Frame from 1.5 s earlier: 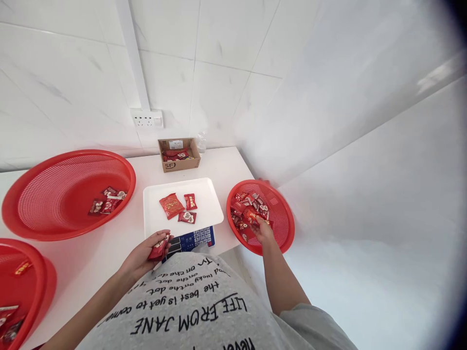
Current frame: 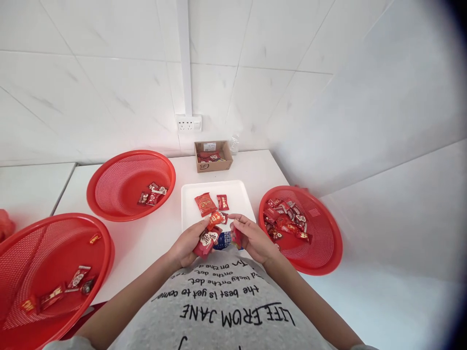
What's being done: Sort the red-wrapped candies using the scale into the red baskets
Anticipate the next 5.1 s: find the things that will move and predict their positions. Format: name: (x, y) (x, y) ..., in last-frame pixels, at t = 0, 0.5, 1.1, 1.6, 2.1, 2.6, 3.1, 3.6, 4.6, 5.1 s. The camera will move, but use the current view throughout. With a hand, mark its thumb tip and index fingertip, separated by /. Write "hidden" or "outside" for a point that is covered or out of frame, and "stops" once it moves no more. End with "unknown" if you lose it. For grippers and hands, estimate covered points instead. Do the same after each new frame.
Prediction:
red candy with round white label: (207, 242) (211, 248) (208, 246) (217, 238) (220, 238) (221, 240) (225, 236) (226, 236) (217, 241) (196, 239)
red candy with white strip label: hidden hidden (218, 237) (207, 227) (210, 230) (192, 221) (189, 221) (193, 209) (208, 236) (198, 227)
small orange candy: (216, 219) (225, 228) (241, 225) (235, 232) (230, 239) hidden hidden hidden (229, 241) (232, 231)
pink-red candy with gold end: (236, 236) (242, 244) (254, 239) hidden hidden hidden hidden hidden hidden hidden
left hand: (211, 217)/(219, 224) (217, 222)/(221, 231) (215, 223)/(222, 225) (220, 235)/(210, 205) (208, 217)/(214, 208) (194, 212)/(202, 213) (189, 206)/(213, 210) (198, 221)/(200, 222) (212, 227)/(220, 231) (196, 229)/(195, 218)
right hand: (234, 221)/(229, 218) (229, 226)/(232, 230) (245, 223)/(249, 226) (222, 239)/(225, 242) (220, 243)/(224, 244) (222, 245)/(225, 243) (225, 242)/(222, 235) (226, 242)/(225, 237) (218, 245)/(217, 236) (226, 231)/(222, 221)

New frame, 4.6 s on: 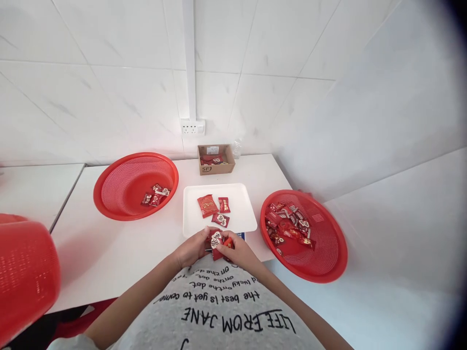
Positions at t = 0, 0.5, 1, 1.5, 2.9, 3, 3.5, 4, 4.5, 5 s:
red candy with round white label: (217, 242) (197, 240) (191, 241) (185, 243) (185, 247) (186, 247) (201, 247) (215, 246) (223, 243) (232, 251)
red candy with white strip label: (209, 236) (198, 228) (193, 227) (194, 231) (195, 236) (197, 237) (210, 234) (222, 232) (233, 229) (229, 235)
small orange candy: (229, 242) (233, 233) (224, 231) hidden (231, 219) (232, 223) hidden hidden hidden hidden
left hand: (212, 228)/(221, 232) (197, 229)/(196, 219) (192, 229)/(193, 223) (189, 229)/(189, 226) (192, 232)/(193, 231) (194, 231)/(194, 232) (224, 242)/(227, 234) (214, 230)/(219, 223) (220, 231)/(224, 227) (220, 228)/(222, 231)
right hand: (218, 246)/(217, 237) (226, 233)/(223, 223) (220, 232)/(215, 224) (225, 220)/(223, 207) (227, 223)/(226, 210) (225, 225)/(224, 215) (226, 230)/(209, 231) (214, 236)/(209, 233) (225, 234)/(221, 231) (224, 241)/(221, 245)

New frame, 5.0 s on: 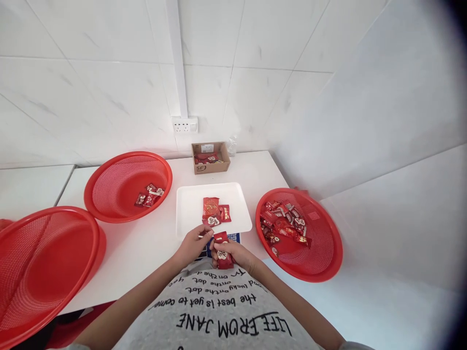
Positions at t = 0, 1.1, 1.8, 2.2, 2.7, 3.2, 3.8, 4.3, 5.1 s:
red plastic mesh basket: (128, 187) (128, 187) hidden hidden outside stops
red plastic mesh basket: (40, 274) (40, 274) (40, 274) (40, 274) (23, 205) (110, 188) (125, 193) stops
dark red candy with white emblem: (212, 221) (212, 221) (212, 221) (212, 221) (212, 221) (212, 221) (212, 221) (210, 221) (139, 180)
red candy with round white label: (223, 256) (243, 245) (240, 247) (223, 259) (215, 259) (214, 255) (214, 254) (219, 255) (226, 257)
red candy with white strip label: (221, 238) (245, 227) (244, 232) (228, 242) (220, 245) (219, 241) (218, 240) (225, 241) (232, 243)
left hand: (212, 231)/(214, 234) (223, 218)/(225, 204) unknown
right hand: (215, 245)/(212, 249) (239, 231)/(234, 235) (237, 234)/(234, 236) (222, 242)/(218, 245) (212, 245)/(210, 249) (212, 242)/(208, 244) (212, 240)/(208, 243) (217, 242)/(213, 245) (226, 243)/(221, 245)

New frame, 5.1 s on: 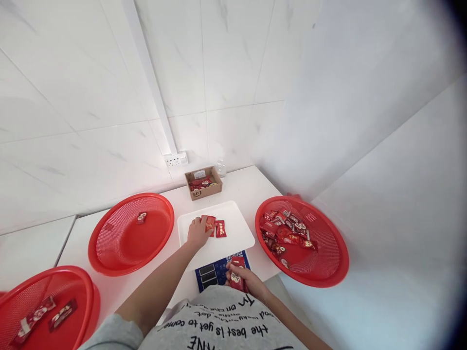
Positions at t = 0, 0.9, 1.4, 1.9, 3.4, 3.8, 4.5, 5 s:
large orange-red candy packet: (209, 225) (133, 248) stops
red candy with yellow lettering: (220, 228) (214, 226) (181, 239) (145, 253) stops
red candy with round white label: (236, 279) (242, 281) (230, 282) hidden (198, 238) (204, 231) stops
red candy with white strip label: (238, 262) (244, 264) (231, 264) (211, 261) (203, 216) (202, 216) (211, 223) (211, 223)
small orange candy: hidden hidden hidden hidden (220, 277) (224, 260) (230, 234) (213, 238)
left hand: (213, 229)/(210, 217) (218, 237)/(223, 234) (170, 238)/(167, 228) (212, 250)/(212, 258) (196, 242)/(193, 236) (197, 257)/(195, 241) (210, 255)/(209, 237) (193, 266)/(191, 251)
right hand: (232, 263)/(229, 266) (238, 266)/(234, 269) (225, 267)/(222, 271) (206, 272)/(206, 275) (213, 264)/(212, 259) (211, 228)/(202, 218) (225, 239)/(225, 224) (227, 229)/(229, 221)

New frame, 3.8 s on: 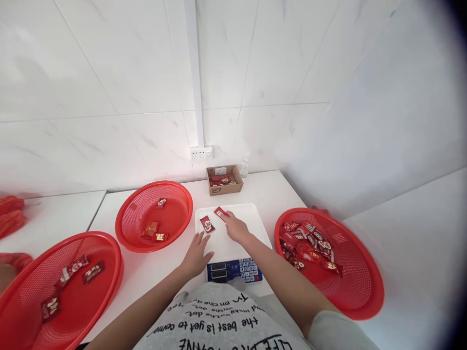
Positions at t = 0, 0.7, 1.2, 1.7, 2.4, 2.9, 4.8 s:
red candy with white strip label: (221, 213) (228, 221) stops
small orange candy: (238, 260) (247, 236) (229, 237) stops
left hand: (211, 252)/(211, 236) (225, 253)/(225, 234) (208, 259)/(206, 245) (212, 269)/(213, 253) (218, 271)/(219, 257) (233, 268)/(233, 259) (238, 279)/(240, 269)
right hand: (229, 227)/(220, 214) (242, 241)/(243, 225) (245, 230)/(247, 223) (229, 250)/(231, 235) (265, 244)/(266, 230) (293, 263)/(292, 254) unknown

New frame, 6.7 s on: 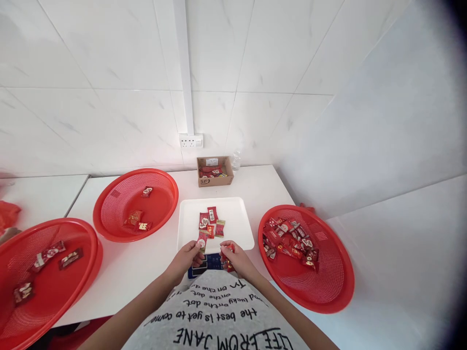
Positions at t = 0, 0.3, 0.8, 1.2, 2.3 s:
small bright red candy: (227, 255) (226, 249) (209, 248) (195, 249) (215, 257)
left hand: (203, 241)/(203, 251) (209, 247)/(209, 254) (211, 249)/(208, 255) (196, 241)/(197, 247) (219, 262)/(217, 264)
right hand: (220, 246)/(222, 247) (220, 250)/(223, 245) (215, 260)/(211, 248) (214, 247)/(211, 234) (211, 258)/(206, 256)

